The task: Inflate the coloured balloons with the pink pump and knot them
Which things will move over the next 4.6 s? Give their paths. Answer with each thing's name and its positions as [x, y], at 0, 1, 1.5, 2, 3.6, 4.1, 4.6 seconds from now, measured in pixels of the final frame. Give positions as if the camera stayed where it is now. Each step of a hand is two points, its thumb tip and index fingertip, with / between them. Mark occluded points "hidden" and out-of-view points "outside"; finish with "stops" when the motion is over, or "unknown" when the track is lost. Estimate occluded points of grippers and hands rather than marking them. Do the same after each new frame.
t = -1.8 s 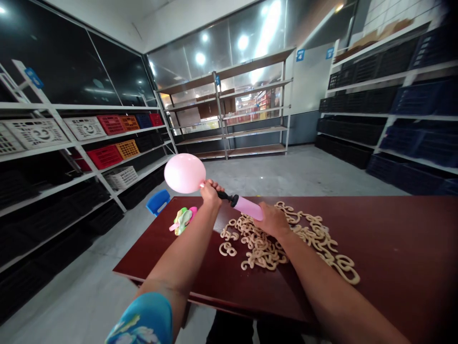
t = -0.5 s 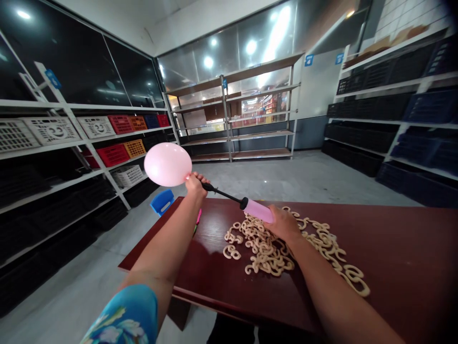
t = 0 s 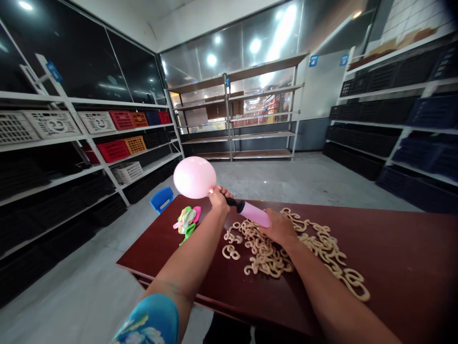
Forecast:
light pink balloon: [195, 178] [193, 174] [167, 166] [179, 171] [232, 180] [246, 181] [265, 183]
pink hand pump with black nozzle: [252, 213] [252, 212] [252, 211] [250, 210] [281, 222] [288, 238] [288, 238]
left hand: [221, 187]/[219, 191] [220, 184]/[219, 188] [200, 177]/[198, 180] [211, 182]/[209, 184] [234, 211]/[230, 213] unknown
right hand: [262, 225]/[266, 215] [264, 223]/[267, 213] [266, 221]/[267, 213] [265, 222]/[266, 213] [271, 220]/[277, 210] unknown

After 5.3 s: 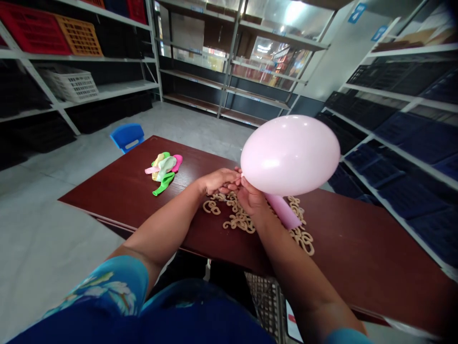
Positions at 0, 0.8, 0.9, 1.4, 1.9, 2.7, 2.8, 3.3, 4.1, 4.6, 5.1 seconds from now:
light pink balloon: [290, 155] [197, 122] [200, 124] [239, 146] [217, 140] [242, 150] [245, 150] [242, 148] [225, 143] [263, 150] [227, 146]
small pale tie strip: hidden [218, 181] [222, 176] [226, 173] [231, 171] [241, 171] [241, 170] [234, 164] [228, 163] [225, 164] [228, 171]
left hand: [242, 176]/[237, 180] [210, 153]/[210, 158] [212, 154]/[212, 159] [219, 158]/[219, 163] [221, 160]/[223, 163] [232, 166]/[232, 172] [234, 166]/[234, 173] [233, 170]/[232, 173] [232, 164]/[225, 167] [232, 165]/[227, 168] [223, 161]/[225, 170]
right hand: [243, 178]/[238, 173] [220, 180]/[221, 181] [226, 174]/[227, 174] [225, 183]/[222, 178] [236, 170]/[235, 169] [248, 164]/[247, 165] [249, 163]/[248, 164] [239, 154]/[240, 153] [232, 171]/[227, 169] unknown

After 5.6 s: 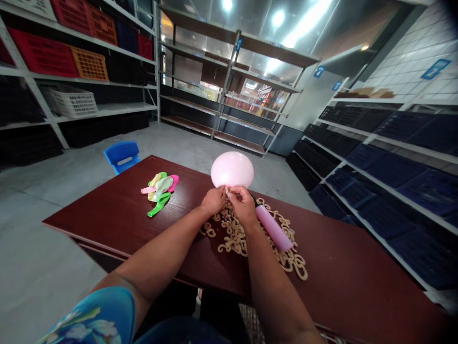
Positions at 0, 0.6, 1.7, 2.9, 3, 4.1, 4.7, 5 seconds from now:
light pink balloon: [233, 171] [231, 173] [229, 173] [227, 169] [225, 170] [256, 165] [252, 176] hidden
small pale tie strip: [227, 191] [231, 192] [227, 192] [240, 196] [240, 196] hidden hidden hidden
left hand: [227, 189]/[228, 192] [230, 192]/[230, 196] [226, 189]/[226, 194] [241, 197]/[235, 209] [242, 199]/[236, 210] [235, 179]/[229, 181] [166, 181]/[160, 185] [162, 190]/[157, 195]
right hand: [230, 193]/[230, 191] [232, 195]/[233, 198] [230, 193]/[228, 189] [246, 191]/[245, 192] [246, 191]/[245, 192] [236, 194]/[235, 190] stops

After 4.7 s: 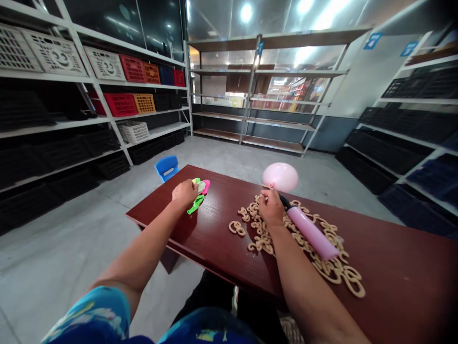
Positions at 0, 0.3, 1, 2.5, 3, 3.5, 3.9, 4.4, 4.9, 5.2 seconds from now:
pink hand pump with black nozzle: [307, 228] [307, 228] hidden [249, 202] [249, 202] [264, 196] [265, 197] [272, 194] [267, 198] [273, 195]
greenish-white balloon: [200, 186] [197, 188] [214, 172] [214, 183] [215, 185] [200, 159] [211, 164] [201, 144] [218, 164] [207, 146]
left hand: [200, 185]/[195, 188] [197, 193]/[193, 197] [213, 168]/[211, 168] [231, 180]/[229, 179] [220, 174]/[223, 186] [213, 153]/[215, 163] [227, 157]/[229, 167] [219, 145]/[220, 151] [235, 163]/[236, 171] [226, 149]/[225, 156]

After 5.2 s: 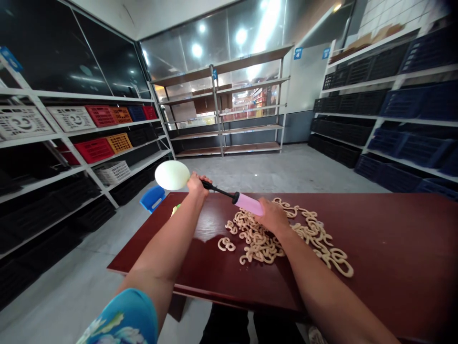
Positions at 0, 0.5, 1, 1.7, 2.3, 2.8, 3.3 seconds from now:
greenish-white balloon: [172, 175] [180, 185] [153, 174] [172, 184] [178, 189] [150, 176] [183, 185]
left hand: [196, 171]/[197, 178] [206, 180]/[206, 187] [183, 171]/[182, 176] [201, 181]/[200, 187] [205, 184]/[206, 191] [182, 175]/[182, 180] [211, 184]/[211, 191]

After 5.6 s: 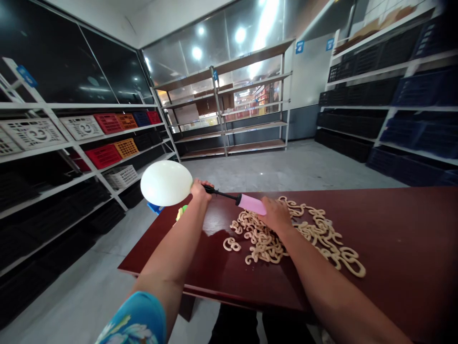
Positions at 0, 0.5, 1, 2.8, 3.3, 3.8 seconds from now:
pink hand pump with black nozzle: [249, 203] [247, 201] [247, 204] [299, 220] [300, 236] [300, 236]
greenish-white balloon: [167, 183] [167, 175] [174, 184] hidden hidden [262, 167]
right hand: [260, 212]/[262, 204] [260, 212]/[261, 203] [259, 213]/[261, 204] [281, 217]/[283, 206] unknown

